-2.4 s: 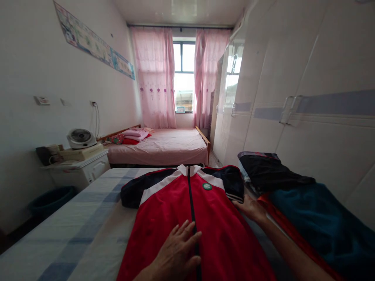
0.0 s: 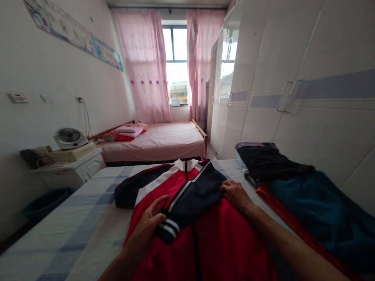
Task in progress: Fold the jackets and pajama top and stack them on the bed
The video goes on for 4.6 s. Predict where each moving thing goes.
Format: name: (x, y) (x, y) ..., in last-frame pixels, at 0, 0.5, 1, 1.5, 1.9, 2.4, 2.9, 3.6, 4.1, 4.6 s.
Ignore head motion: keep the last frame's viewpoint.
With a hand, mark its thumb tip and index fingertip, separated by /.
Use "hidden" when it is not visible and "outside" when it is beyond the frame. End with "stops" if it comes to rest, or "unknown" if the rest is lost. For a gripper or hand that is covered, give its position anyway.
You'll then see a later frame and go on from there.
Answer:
red track jacket with navy sleeves: (190, 215) (188, 214) (183, 210) (181, 207) (183, 208) (185, 209) (178, 210) (180, 214) (187, 212) (190, 218)
left hand: (166, 221)/(169, 201) (181, 246)/(184, 221) (121, 205)/(118, 196) (126, 184)/(131, 175) (136, 198)/(133, 192) (135, 187)/(131, 187) (147, 187)/(149, 176) (182, 247)/(184, 247) (159, 193)/(161, 186) (153, 199)/(155, 203)
right hand: (226, 193)/(221, 191) (199, 198)/(196, 187) (191, 213)/(188, 200) stops

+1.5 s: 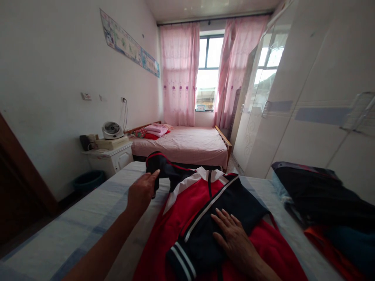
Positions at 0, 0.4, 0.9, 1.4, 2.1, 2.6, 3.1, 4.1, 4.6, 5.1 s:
red track jacket with navy sleeves: (204, 222) (204, 223) (204, 224) (205, 229) (207, 235) (211, 232) (213, 239) (219, 242) (217, 211) (205, 207)
left hand: (153, 183)/(158, 174) (159, 200)/(157, 192) (158, 187)/(154, 186) (175, 193)/(178, 181) (207, 278)/(208, 277) (181, 199)/(182, 192) (175, 204)/(176, 209) (206, 260)/(215, 244) (223, 236)/(224, 218) (222, 241)/(224, 219)

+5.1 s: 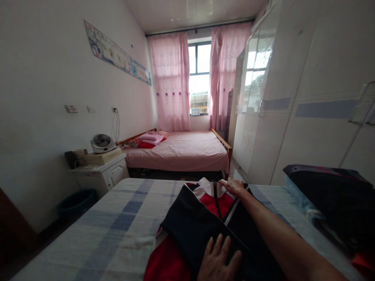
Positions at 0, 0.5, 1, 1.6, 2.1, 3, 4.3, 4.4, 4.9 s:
red track jacket with navy sleeves: (214, 230) (215, 231) (224, 234) outside outside outside outside outside hidden
left hand: outside/(243, 252) outside/(243, 251) outside/(243, 253) outside outside unknown
right hand: (219, 180)/(224, 183) (216, 183)/(219, 184) (220, 184)/(218, 178) unknown

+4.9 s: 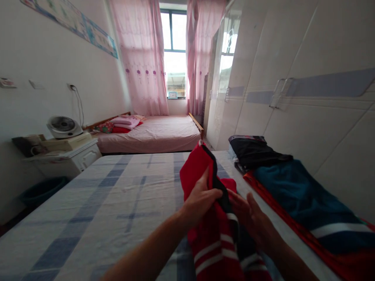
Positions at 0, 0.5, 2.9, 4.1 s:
red track jacket with navy sleeves: (211, 215) (224, 212) hidden hidden
left hand: (226, 193)/(219, 170) (224, 241)/(228, 217) (187, 197)/(190, 192) (193, 201)/(194, 196)
right hand: (244, 191)/(223, 191) (241, 194)/(237, 179) unknown

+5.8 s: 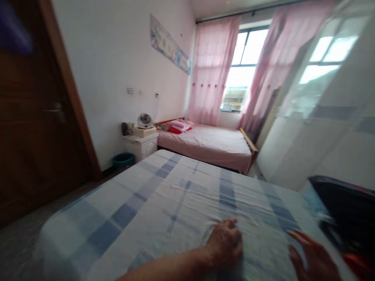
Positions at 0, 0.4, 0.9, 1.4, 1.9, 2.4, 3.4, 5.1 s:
red track jacket with navy sleeves: hidden outside outside outside outside outside outside (156, 142)
left hand: (242, 249)/(242, 243) (235, 241)/(242, 239) (234, 241)/(242, 238) (234, 241)/(241, 238) (235, 242)/(241, 238) (235, 243)/(241, 238) (239, 241)/(245, 235) (112, 68)/(126, 82)
right hand: (286, 244)/(282, 232) (290, 257)/(282, 243) (307, 259)/(293, 240) (311, 266)/(300, 253) (306, 267)/(296, 253) (315, 265)/(301, 250) outside (296, 241)/(291, 236)

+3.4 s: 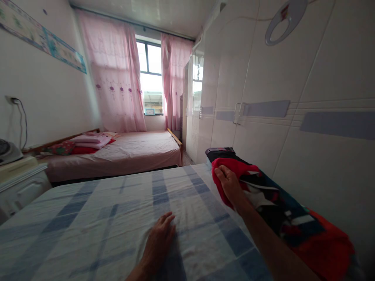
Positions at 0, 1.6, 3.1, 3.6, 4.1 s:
red track jacket with navy sleeves: (246, 183) outside outside stops
teal jacket with white stripe: (290, 207) hidden (249, 187) (158, 212) hidden
right hand: (216, 168)/(218, 177) (204, 195)/(203, 193) (241, 171)/(245, 179) (203, 153)/(205, 160) unknown

